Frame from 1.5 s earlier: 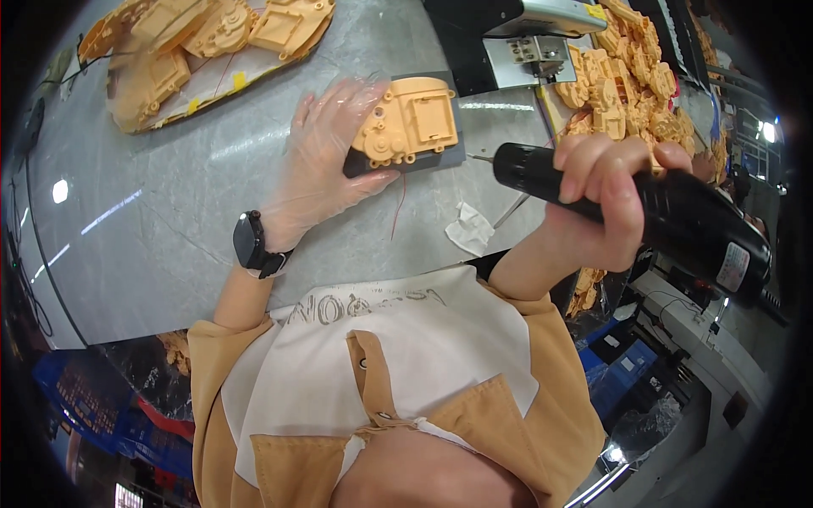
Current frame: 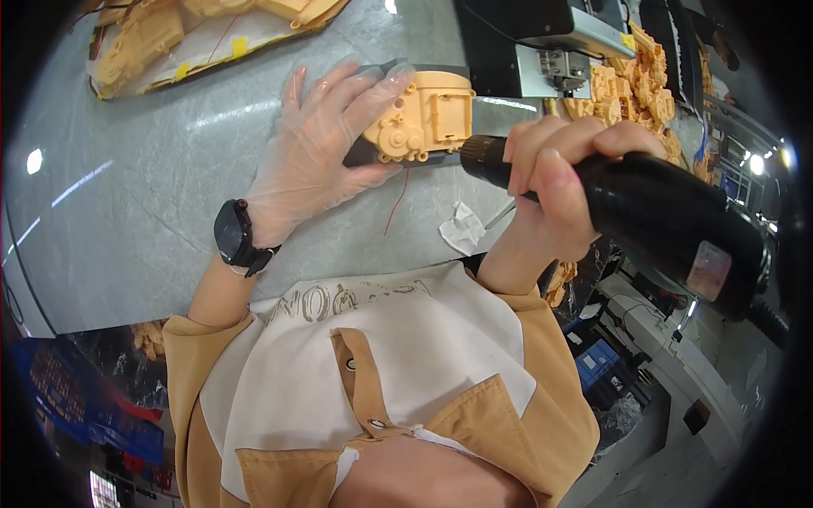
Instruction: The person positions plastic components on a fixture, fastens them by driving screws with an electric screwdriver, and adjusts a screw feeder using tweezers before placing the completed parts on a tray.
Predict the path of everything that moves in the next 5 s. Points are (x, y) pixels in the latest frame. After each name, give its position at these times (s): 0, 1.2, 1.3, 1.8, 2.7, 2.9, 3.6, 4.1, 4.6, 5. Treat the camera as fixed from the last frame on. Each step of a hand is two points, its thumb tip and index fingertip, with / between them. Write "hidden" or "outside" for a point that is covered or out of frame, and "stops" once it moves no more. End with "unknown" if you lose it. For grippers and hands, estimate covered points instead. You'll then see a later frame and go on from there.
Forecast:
black electric screwdriver: (616, 203) (571, 222) (569, 215) (632, 246) (639, 124) (610, 75) (612, 101) (629, 199) (617, 184) (615, 201)
orange plastic gearbox housing: (422, 117) (420, 116) (421, 114) (419, 116) (417, 118) (418, 119) (416, 119) (292, 138) (115, 329) hidden
left hand: (382, 164)/(408, 81) (391, 163)/(409, 82) (392, 161)/(412, 80) (384, 157)/(408, 74) (382, 163)/(406, 78) (383, 165)/(403, 81) (386, 168)/(400, 85) (272, 154)/(239, 104) (113, 350)/(109, 324) (133, 82)/(107, 32)
right hand: (555, 153)/(609, 111) (473, 159)/(547, 118) (459, 155)/(534, 120) (626, 240)/(680, 203) (587, 72)/(655, 24) (527, 25)/outside (541, 52)/(598, 21) (644, 187)/(662, 163) (631, 172)/(645, 149) (625, 190)/(642, 157)

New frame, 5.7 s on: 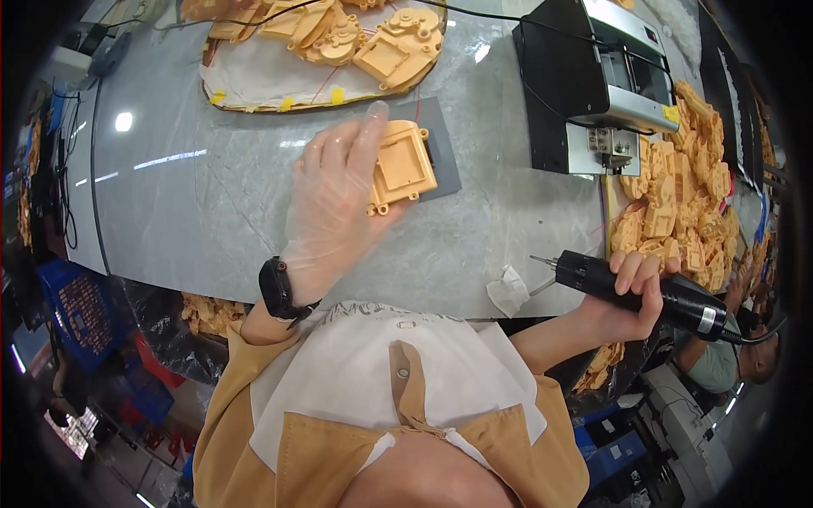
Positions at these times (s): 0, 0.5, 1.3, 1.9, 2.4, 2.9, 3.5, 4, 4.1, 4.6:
black electric screwdriver: (642, 292) (646, 291) (717, 239) (698, 218) (713, 196) (649, 307) (615, 283) (718, 260) (729, 217) (722, 235)
orange plastic gearbox housing: (389, 165) (392, 152) (468, 187) (476, 186) stops
left hand: (398, 201)/(389, 114) (399, 193)/(415, 103) (460, 223)/(508, 153) (476, 225)/(523, 154) (461, 236)/(455, 136) (456, 235)/(464, 153) (446, 227)/(460, 159) (442, 237)/(458, 169) (448, 227)/(465, 158) (445, 229)/(460, 156)
right hand: (656, 286)/(675, 257) (658, 279)/(681, 252) (719, 217)/(742, 219) (666, 178)/(690, 174) (688, 149)/(714, 147) (628, 286)/(680, 240) (546, 236)/(611, 223) (724, 221)/(750, 216) (714, 168)/(744, 167) (715, 182)/(744, 188)

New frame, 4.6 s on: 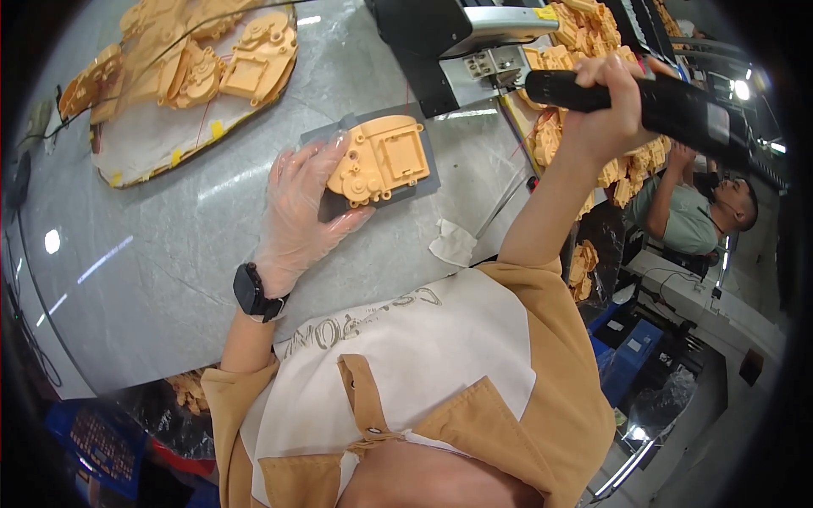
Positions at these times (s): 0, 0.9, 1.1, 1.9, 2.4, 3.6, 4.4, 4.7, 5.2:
black electric screwdriver: (642, 102) (612, 172) (567, 180) (548, 162) (431, 41) (423, 145) stops
orange plastic gearbox housing: (377, 160) (355, 165) (350, 165) (336, 168) (338, 187) stops
metal tweezers: (503, 201) (503, 201) (503, 201) (503, 201) (503, 201) (509, 181) (512, 157) (497, 131) (490, 129)
left hand: (362, 212)/(344, 138) (347, 216)/(318, 149) (345, 217)/(311, 149) (333, 222)/(291, 149) (289, 180)/(248, 98) (517, 127)/(527, 52) outside outside outside
right hand: (612, 55)/(647, 49) (625, 151)/(638, 143) (577, 155)/(589, 148) (566, 149)/(566, 134) (471, 107)/(527, 76) (503, 192)/(514, 199) (504, 161)/(512, 153) (498, 152)/(506, 143) (491, 145)/(496, 138)

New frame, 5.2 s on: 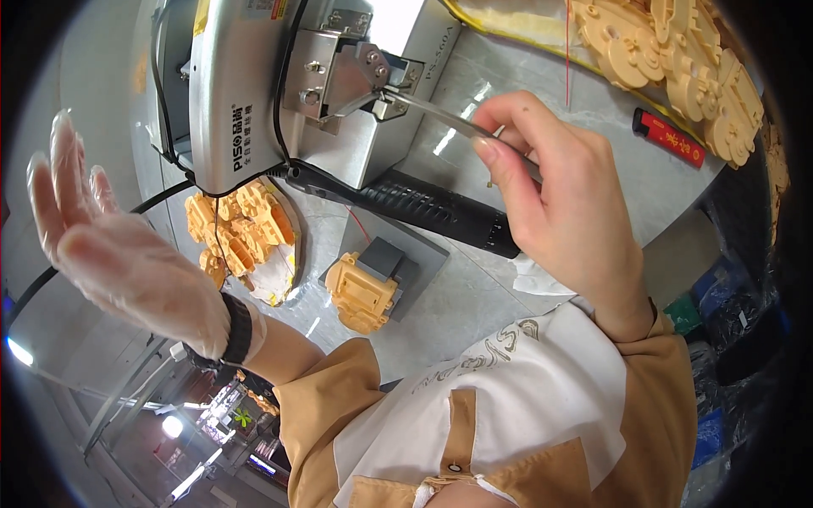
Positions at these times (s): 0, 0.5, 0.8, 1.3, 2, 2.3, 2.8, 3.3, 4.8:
metal tweezers: (462, 127) (458, 121) (458, 117) (464, 123) (467, 119) (554, 134) (533, 131) (506, 133) (480, 124)
left hand: (58, 254)/(45, 147) (95, 375)/(36, 238) (93, 369)/(33, 233) (99, 384)/(37, 248) (108, 380)/(41, 244) (116, 394)/(43, 242) (155, 41)/(174, 1) (118, 38)/(147, 4) (156, 49)/(142, 8)
right hand: (490, 144)/(489, 127) (480, 132)/(476, 116) (476, 130)/(471, 121) (491, 145)/(483, 133) (485, 134)/(480, 120) (573, 150)/(573, 133) (543, 143)/(551, 131) (526, 144)/(528, 131) (492, 133)/(500, 132)

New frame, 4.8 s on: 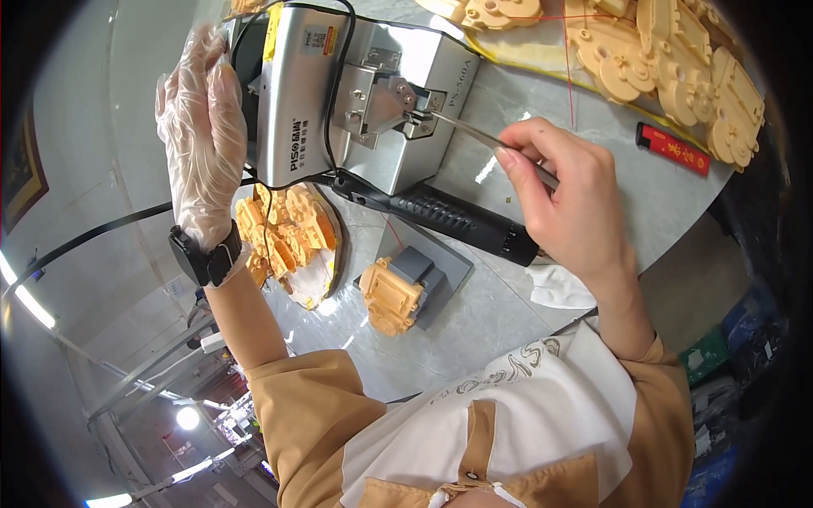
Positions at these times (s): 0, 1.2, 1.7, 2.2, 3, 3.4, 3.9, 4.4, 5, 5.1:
metal tweezers: (495, 145) (480, 145) (477, 143) (477, 142) (478, 141) (475, 141) (476, 139) (482, 147) (499, 154) (546, 159)
left hand: (232, 67)/(214, 29) (209, 76)/(196, 41) (211, 83)/(199, 40) (209, 79)/(198, 42) (208, 80)/(197, 42) (208, 78)/(198, 42) (208, 78)/(201, 42) (206, 79)/(200, 42) (192, 117)/(176, 57) (180, 240)/(145, 114)
right hand: (509, 154)/(515, 153) (495, 152)/(497, 147) (494, 147)/(494, 144) (495, 148)/(493, 142) (497, 148)/(495, 144) (491, 147)/(491, 140) (491, 144)/(494, 142) (502, 153)/(504, 147) (523, 165)/(524, 158) (547, 169)/(552, 157)

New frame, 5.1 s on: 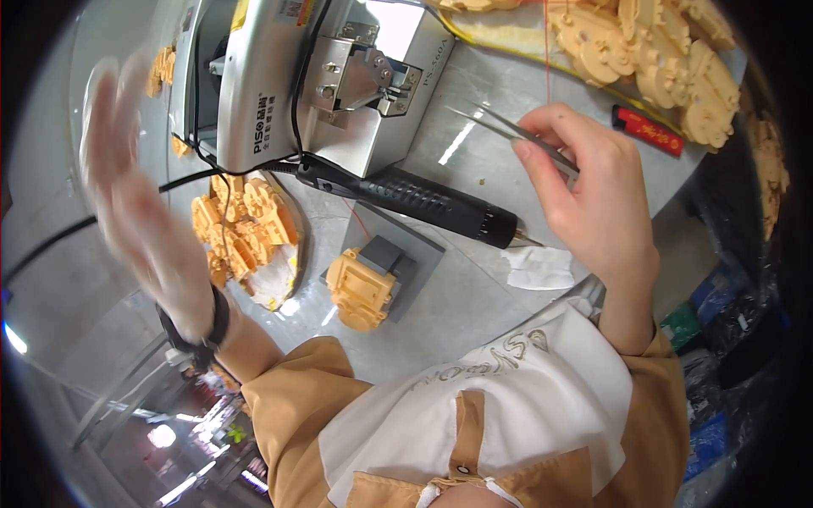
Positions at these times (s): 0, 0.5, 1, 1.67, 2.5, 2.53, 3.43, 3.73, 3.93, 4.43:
black electric screwdriver: (412, 199) (390, 184) (267, 1) (133, 22) (74, 95) (73, 101) (269, 432) (268, 427) (278, 423) (279, 413)
orange plastic gearbox housing: (360, 290) (360, 290) (360, 290) (360, 290) (360, 290) (360, 290) (367, 259) (371, 268) (375, 261) (378, 258)
metal tweezers: (518, 136) (534, 107) stops
left hand: (116, 237)/(90, 99) (272, 438)/(244, 376) (293, 412)/(280, 354) (294, 394)/(291, 336) (301, 387)/(300, 334) (301, 386)/(299, 333) (415, 280)/(321, 242) (412, 291)/(326, 256) (416, 289)/(341, 254) (416, 284)/(345, 249)
right hand: (521, 144)/(527, 132) (417, 208)/(409, 156) unknown

